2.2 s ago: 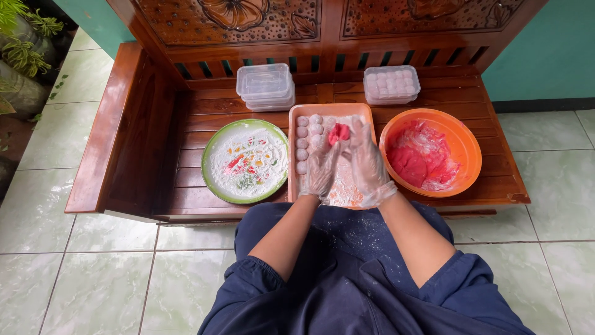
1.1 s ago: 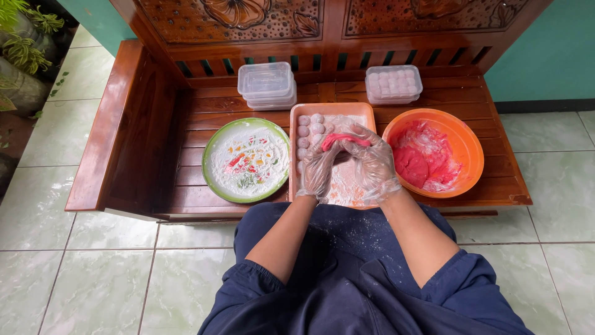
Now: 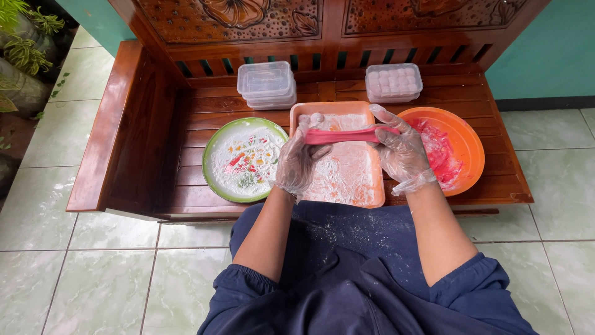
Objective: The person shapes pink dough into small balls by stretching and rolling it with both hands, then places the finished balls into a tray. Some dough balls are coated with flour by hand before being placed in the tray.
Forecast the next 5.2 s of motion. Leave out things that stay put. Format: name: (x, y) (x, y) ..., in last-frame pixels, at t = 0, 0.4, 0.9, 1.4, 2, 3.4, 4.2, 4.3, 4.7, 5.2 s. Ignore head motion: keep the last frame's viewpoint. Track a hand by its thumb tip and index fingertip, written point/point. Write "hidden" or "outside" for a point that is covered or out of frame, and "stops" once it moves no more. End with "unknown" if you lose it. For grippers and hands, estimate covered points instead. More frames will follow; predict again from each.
piece of pink dough: (349, 136) (345, 129) (347, 129) (330, 136) (337, 138) (347, 135) (340, 124) (336, 131) (327, 133) (339, 140)
left hand: (302, 124)/(316, 123) (290, 129)/(308, 123) (337, 155)/(337, 140) (336, 142)/(333, 126) (342, 139)/(339, 138) (298, 124)/(313, 125) (321, 136)/(326, 122) (334, 139)/(330, 121) (344, 144)/(325, 121) (339, 138)/(339, 133)
right hand: (376, 132)/(380, 113) (393, 114)/(382, 108) (366, 122)/(367, 110) (373, 128)/(351, 116) (333, 149)/(347, 118) (384, 131)/(390, 101) (381, 131)/(373, 104) (360, 141)/(358, 111) (379, 136)/(361, 106) (334, 147)/(356, 110)

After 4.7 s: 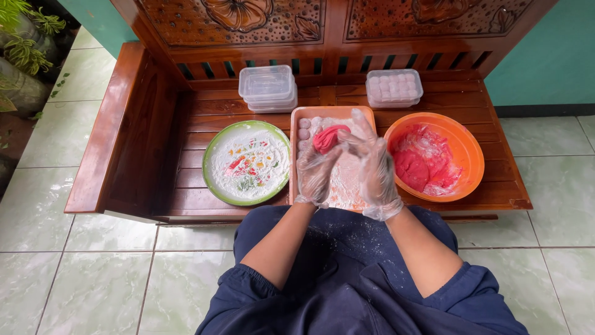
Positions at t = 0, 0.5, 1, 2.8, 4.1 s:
piece of pink dough: (329, 138) (341, 145) (346, 144) (336, 136) (347, 142)
left hand: (346, 149)/(327, 126) (341, 143)/(341, 138) (330, 149)/(330, 136) (334, 152)/(336, 137) (343, 145)/(329, 117)
right hand: (381, 141)/(363, 112) (336, 152)/(358, 115) (354, 147)/(377, 105) (355, 150)/(360, 121) (341, 148)/(375, 103)

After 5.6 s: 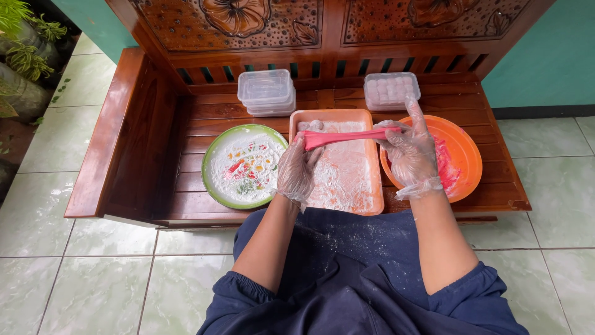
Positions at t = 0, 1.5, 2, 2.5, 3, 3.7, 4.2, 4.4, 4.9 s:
piece of pink dough: (349, 136) (339, 146) (344, 146) (346, 142) (340, 137) (348, 137) (336, 142) (340, 144) (341, 146)
left hand: (302, 137)/(305, 135) (340, 155)/(332, 148) (340, 152)/(327, 145) (323, 143)/(319, 138) (308, 141)/(310, 138) (344, 149)/(344, 131) (335, 147)/(325, 137) (332, 147)/(327, 135) (339, 152)/(328, 142)
right hand: (386, 133)/(408, 101) (327, 162)/(340, 129) (343, 148)/(349, 132) (365, 139)/(366, 131) (383, 125)/(373, 124) (358, 137)/(375, 110) (333, 160)/(363, 111) (335, 162)/(351, 116) (337, 157)/(343, 132)

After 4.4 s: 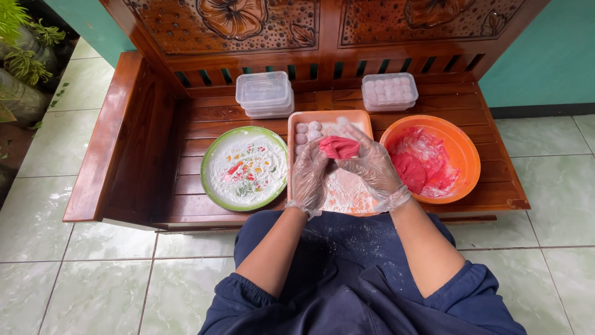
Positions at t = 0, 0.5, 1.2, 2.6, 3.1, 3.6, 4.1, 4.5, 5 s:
piece of pink dough: (338, 147) (339, 149) (339, 146) (338, 135) (338, 134) (325, 140) (339, 150) stops
left hand: (330, 150)/(325, 138) (338, 155)/(326, 144) (333, 152)/(323, 145) (291, 137)/(299, 131) (319, 148)/(320, 136) (337, 147)/(318, 134) (340, 157)/(330, 139) (337, 153)/(332, 141) (313, 149)/(310, 145)
right hand: (333, 164)/(349, 119) (335, 159)/(341, 135) (343, 152)/(346, 140) (378, 128)/(372, 124) (358, 134)/(350, 126) (350, 145)/(355, 123) (330, 161)/(339, 135) (344, 156)/(351, 133) (357, 156)/(361, 145)

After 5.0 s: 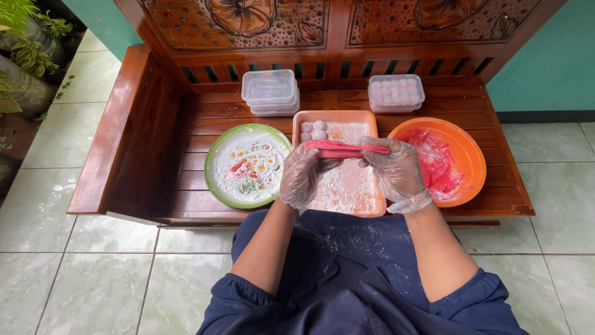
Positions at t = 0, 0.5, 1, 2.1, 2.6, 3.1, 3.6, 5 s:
piece of pink dough: (345, 149) (339, 146) (350, 131) (343, 150) (346, 145) (346, 144) (346, 141) (339, 147)
left hand: (320, 148)/(316, 144) (302, 146)/(314, 137) (330, 161)/(335, 146) (345, 162)/(336, 145) (339, 150)/(336, 141) (328, 149)/(327, 142) (317, 141)/(324, 139) (343, 155)/(338, 144)
right hand: (364, 156)/(368, 145) (375, 139)/(374, 140) (403, 132)/(371, 124) (337, 165)/(345, 138) (360, 144)/(360, 141) (371, 138)/(372, 139) (386, 133)/(383, 131) (338, 166)/(356, 122)

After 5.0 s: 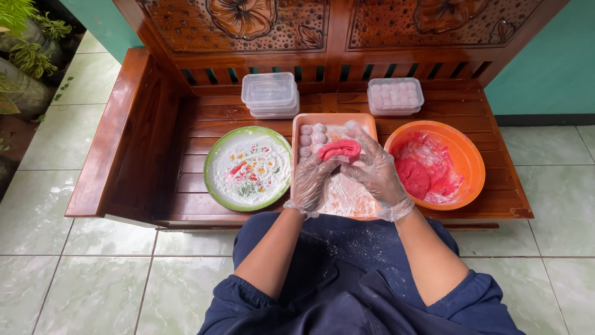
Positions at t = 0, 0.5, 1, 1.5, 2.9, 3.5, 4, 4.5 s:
piece of pink dough: (339, 150) (343, 156) (359, 158) (351, 154) (336, 167) (333, 168) (338, 172) (341, 171)
left hand: (343, 158)/(338, 147) (339, 160)/(341, 156) (338, 170)/(340, 154) (342, 164)/(337, 137) (347, 171)/(339, 161) (343, 171)/(335, 162) (348, 175)/(342, 169) (342, 170)/(340, 168)
right hand: (338, 168)/(357, 125) (342, 166)/(347, 148) (364, 159)/(367, 138) (353, 161)/(359, 142) (339, 171)/(340, 167) (334, 178)/(337, 163) (344, 172)/(343, 173) (347, 165)/(349, 166)

